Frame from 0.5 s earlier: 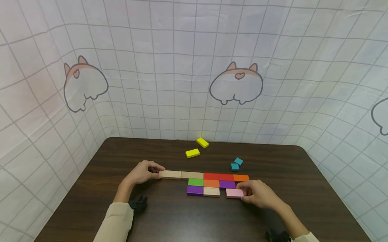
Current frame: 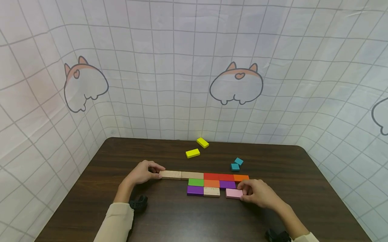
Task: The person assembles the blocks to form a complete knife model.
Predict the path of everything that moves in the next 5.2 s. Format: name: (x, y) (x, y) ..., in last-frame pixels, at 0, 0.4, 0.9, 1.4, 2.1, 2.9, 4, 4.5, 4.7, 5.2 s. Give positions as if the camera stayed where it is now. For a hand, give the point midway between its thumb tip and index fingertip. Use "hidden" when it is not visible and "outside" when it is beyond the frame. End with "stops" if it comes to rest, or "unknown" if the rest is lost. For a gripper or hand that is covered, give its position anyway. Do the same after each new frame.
right hand: (236, 191) (236, 191) (234, 191) (232, 190) (231, 190) (226, 170) (197, 151) (194, 152) (195, 153) (198, 154)

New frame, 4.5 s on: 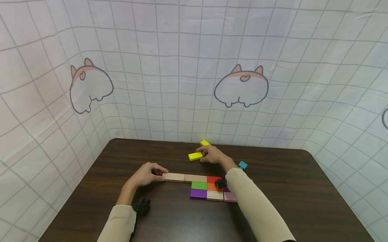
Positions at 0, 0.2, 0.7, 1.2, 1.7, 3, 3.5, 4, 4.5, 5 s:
yellow rectangular block: (195, 156) (195, 157) (198, 157) (208, 163) (216, 180) (204, 204) (204, 206) (201, 203) (199, 202) (198, 202)
right hand: (198, 154) (198, 156) (201, 156) (210, 162) (219, 179) (208, 200) (208, 202) (205, 201) stops

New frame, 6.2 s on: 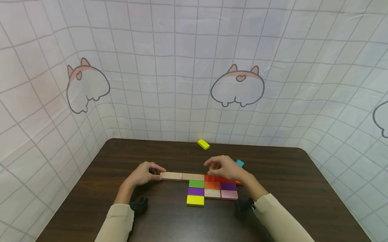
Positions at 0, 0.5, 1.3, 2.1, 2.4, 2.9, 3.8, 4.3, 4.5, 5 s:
yellow rectangular block: (204, 145) (204, 145) (203, 144) (203, 144) (203, 143) (202, 143) (205, 149) (214, 165) (217, 176) (221, 197)
right hand: (205, 168) (208, 148) (205, 145) (205, 144) (202, 143) (203, 143) (207, 149) (215, 164) (219, 174) (222, 195)

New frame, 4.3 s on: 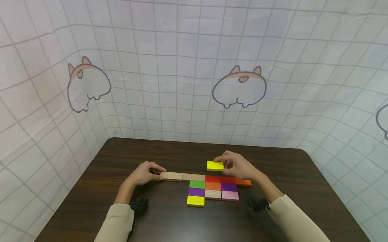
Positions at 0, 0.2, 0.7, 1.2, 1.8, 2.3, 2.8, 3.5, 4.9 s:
yellow rectangular block: (215, 166) (218, 176) (222, 198) (220, 204) (218, 203) (218, 203) (214, 202) stops
right hand: (216, 165) (220, 175) (223, 196) (221, 201) (219, 201) (219, 201) (216, 200) (214, 201) (240, 165)

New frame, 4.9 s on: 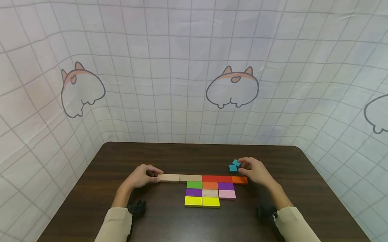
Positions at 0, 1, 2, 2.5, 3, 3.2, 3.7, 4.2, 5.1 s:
small teal square block: (236, 163) (236, 161) (244, 162) (249, 176) (245, 187) (243, 189) (242, 190) (239, 188) (237, 187)
right hand: (236, 164) (236, 160) (242, 160) (246, 174) (244, 184) (243, 186) (241, 187) (238, 185) (237, 185)

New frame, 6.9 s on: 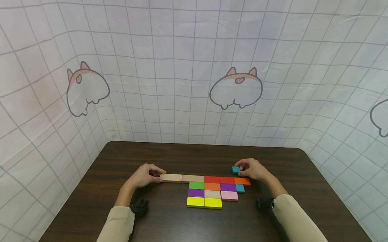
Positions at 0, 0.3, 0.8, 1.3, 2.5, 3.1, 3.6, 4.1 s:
small teal square block: (236, 169) (237, 167) (243, 174) (243, 191) (232, 204) (232, 204) (229, 204) (226, 203)
right hand: (234, 168) (236, 166) (242, 173) (242, 189) (231, 202) (231, 201) (229, 201) (227, 202)

